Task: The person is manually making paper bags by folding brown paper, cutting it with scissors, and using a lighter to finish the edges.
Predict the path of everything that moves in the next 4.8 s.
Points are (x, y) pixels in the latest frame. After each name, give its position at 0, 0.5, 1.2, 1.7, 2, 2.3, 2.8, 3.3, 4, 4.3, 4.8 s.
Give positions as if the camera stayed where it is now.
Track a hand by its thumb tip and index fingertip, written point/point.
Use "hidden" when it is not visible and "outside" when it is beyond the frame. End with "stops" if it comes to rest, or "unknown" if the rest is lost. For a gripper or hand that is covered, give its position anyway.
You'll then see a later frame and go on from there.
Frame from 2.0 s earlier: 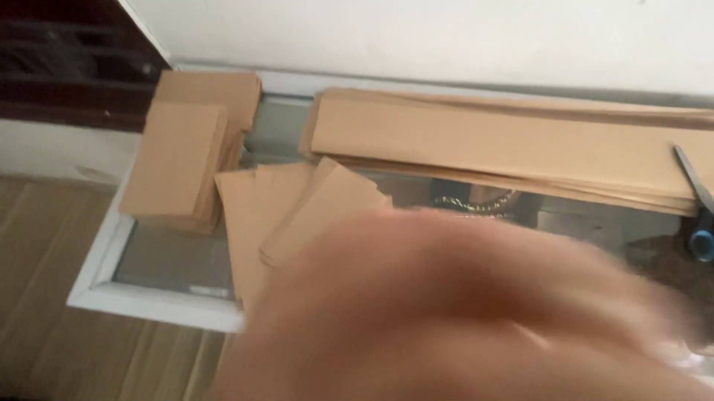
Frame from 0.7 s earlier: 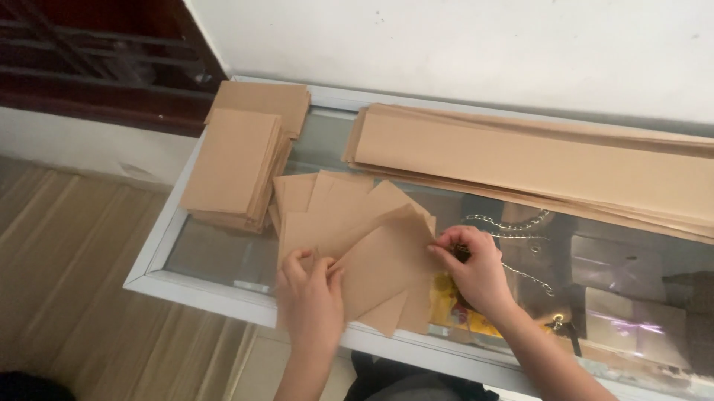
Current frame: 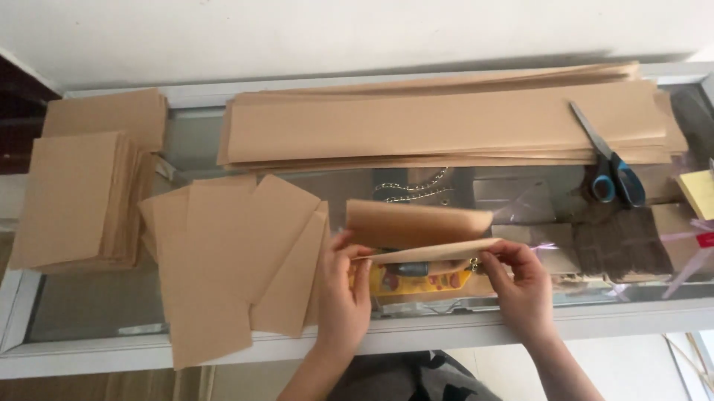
brown paper sheets: (419, 234) (408, 227) (432, 235) (436, 222) (435, 227) (434, 224) (432, 237) (458, 234) (465, 234) (465, 234) hidden
brown paper sheets: (273, 228) (273, 228) (273, 228) (273, 228) (273, 228) (273, 228) (273, 228) (273, 228) (260, 234) (382, 274) (467, 227)
left hand: (367, 262)/(368, 253) (366, 225)/(340, 193) (391, 231)/(376, 215) (377, 232)/(376, 214) (372, 231)/(376, 218) (375, 232)/(376, 214) (373, 233)/(373, 216) (337, 238)/(335, 222) (231, 259)/(229, 258) (337, 284)/(337, 272) (409, 241)/(397, 221)
right hand: (484, 259)/(487, 252) (459, 238)/(473, 220) (461, 238)/(483, 214) (485, 230)/(493, 206) (486, 229)/(485, 221) (480, 230)/(494, 209) (488, 228)/(494, 215) (508, 220)/(516, 208) (527, 219)/(535, 212) (475, 254)/(470, 224) (522, 222)/(526, 220)

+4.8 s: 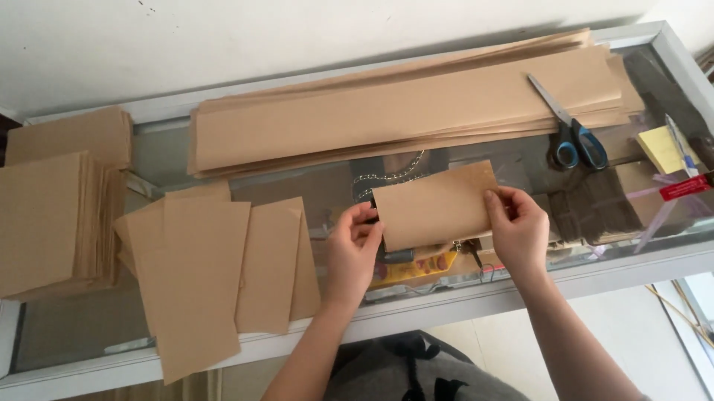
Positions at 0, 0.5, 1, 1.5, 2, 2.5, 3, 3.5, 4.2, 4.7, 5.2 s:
brown paper sheets: (199, 287) (199, 287) (199, 287) (198, 299) (228, 258) (210, 222) (344, 275) (361, 289) (436, 210) (436, 214) (438, 216)
left hand: (381, 226)/(368, 208) (391, 231)/(388, 218) (256, 263)/(239, 255) (181, 342)/(148, 345) (198, 278)/(181, 283) (202, 263)/(186, 250) (287, 297)/(282, 279) (302, 301)/(294, 283) (387, 221)/(371, 197) (417, 271)/(382, 215) (419, 265)/(380, 215)
right hand: (489, 194)/(493, 192) (479, 205)/(493, 182) (473, 199)/(472, 199) (477, 199)/(472, 200) (475, 199)/(471, 200) (466, 201)/(467, 192) (374, 277)/(376, 243) (413, 288)/(418, 281) (492, 215)/(500, 186) (463, 269)/(500, 200) (467, 258)/(509, 197)

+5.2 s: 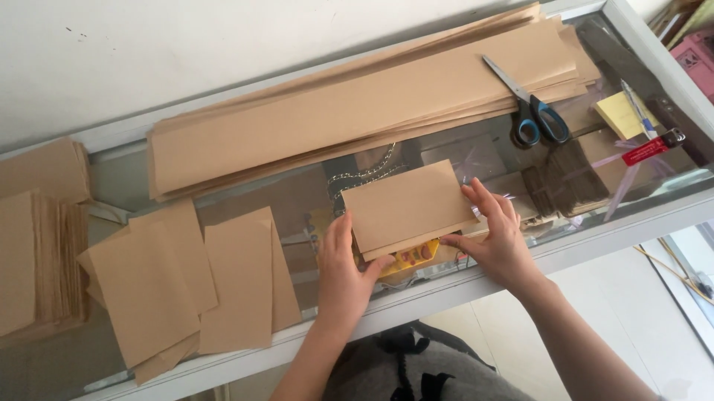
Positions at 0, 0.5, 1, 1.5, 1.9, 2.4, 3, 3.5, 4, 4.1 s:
brown paper sheets: (145, 294) (145, 294) (145, 294) (148, 278) (170, 262) (151, 254) (362, 276) (386, 269) (397, 210) (397, 212)
left hand: (392, 258)/(348, 213) (380, 251)/(346, 216) (257, 261)/(228, 247) (137, 316)/(132, 321) (180, 283)/(145, 292) (145, 286)/(141, 279) (334, 285)/(317, 253) (334, 274)/(337, 253) (360, 221)/(350, 210) (360, 222)/(350, 210)
right hand: (441, 245)/(475, 179) (446, 233)/(478, 178) (479, 208)/(496, 183) (484, 203)/(483, 196) (484, 204)/(482, 199) (474, 209)/(479, 192) (430, 256)/(429, 240) (462, 243)/(454, 228) (465, 190)/(469, 174) (465, 193)/(469, 176)

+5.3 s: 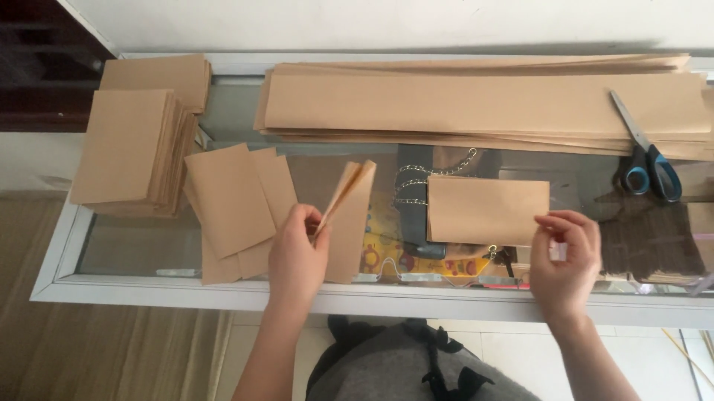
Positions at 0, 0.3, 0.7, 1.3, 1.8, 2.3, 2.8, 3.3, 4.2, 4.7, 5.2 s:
brown paper sheets: (344, 217) (431, 257) (442, 257) (498, 230) (489, 213) (490, 212) (490, 212) (490, 212) (490, 212) (490, 212) hidden
brown paper sheets: (230, 200) (230, 200) (230, 200) (230, 200) (230, 200) (230, 200) (239, 197) (260, 198) (361, 243) (419, 268) (495, 213)
left hand: (326, 229)/(322, 224) (387, 254)/(397, 248) (377, 257)/(383, 245) (425, 229)/(424, 216) (436, 217)/(417, 200) (406, 218)/(380, 193) (256, 226)/(215, 226) (237, 231)/(236, 233) (320, 254)/(325, 249) (361, 263)/(367, 249) (440, 220)/(426, 198)
right hand: (544, 228)/(537, 221) (461, 261)/(478, 224) (494, 269)/(491, 255) (557, 241)/(572, 222) (535, 227)/(562, 209) (555, 236)/(577, 225) (547, 236)/(564, 226) (551, 236)/(564, 227) (476, 264)/(506, 224) (469, 278)/(462, 262) (554, 223)/(571, 204)

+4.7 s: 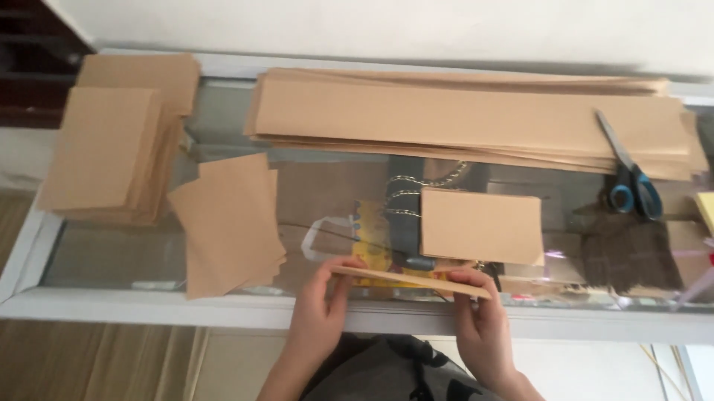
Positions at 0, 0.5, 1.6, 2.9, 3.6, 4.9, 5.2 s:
brown paper sheets: (411, 282) (485, 225) (484, 228) (484, 228) (484, 228) hidden hidden
brown paper sheets: (223, 232) (223, 232) (239, 222) (355, 259) (360, 271) (486, 225) (486, 225)
left hand: (351, 276)/(357, 261) (431, 231)/(417, 209) (253, 233)/(199, 248) (320, 280)/(307, 265) (305, 268)/(315, 252) (247, 244)/(185, 257) (247, 247)/(194, 255)
right hand: (460, 291)/(453, 275) (542, 236)/(559, 218) (475, 273)/(482, 262) (401, 269)/(420, 220) (427, 282)/(417, 266) (526, 253)/(530, 235) (524, 253)/(526, 238)

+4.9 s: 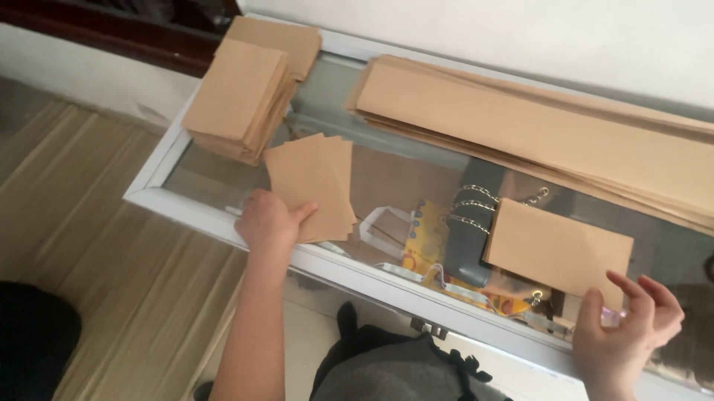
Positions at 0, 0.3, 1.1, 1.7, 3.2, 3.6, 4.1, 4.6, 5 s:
brown paper sheets: (311, 187) (310, 190) (405, 209) (384, 211) (502, 241) (559, 243) (555, 245) (562, 256) (589, 259)
left hand: (317, 206)/(265, 202) (316, 209)/(272, 202) (366, 225)/(373, 194) (344, 213)/(337, 198) (429, 230)/(430, 205) (502, 235)/(491, 208) (506, 233)/(491, 216) (504, 246)/(492, 215) (517, 224)/(527, 220)
right hand: (597, 297)/(608, 280) (595, 296)/(601, 280) (447, 238)/(475, 190) (444, 234)/(440, 217) (549, 279)/(580, 255) (606, 279)/(636, 259) (598, 266)/(638, 267) (599, 274)/(617, 269) (618, 286)/(638, 285)

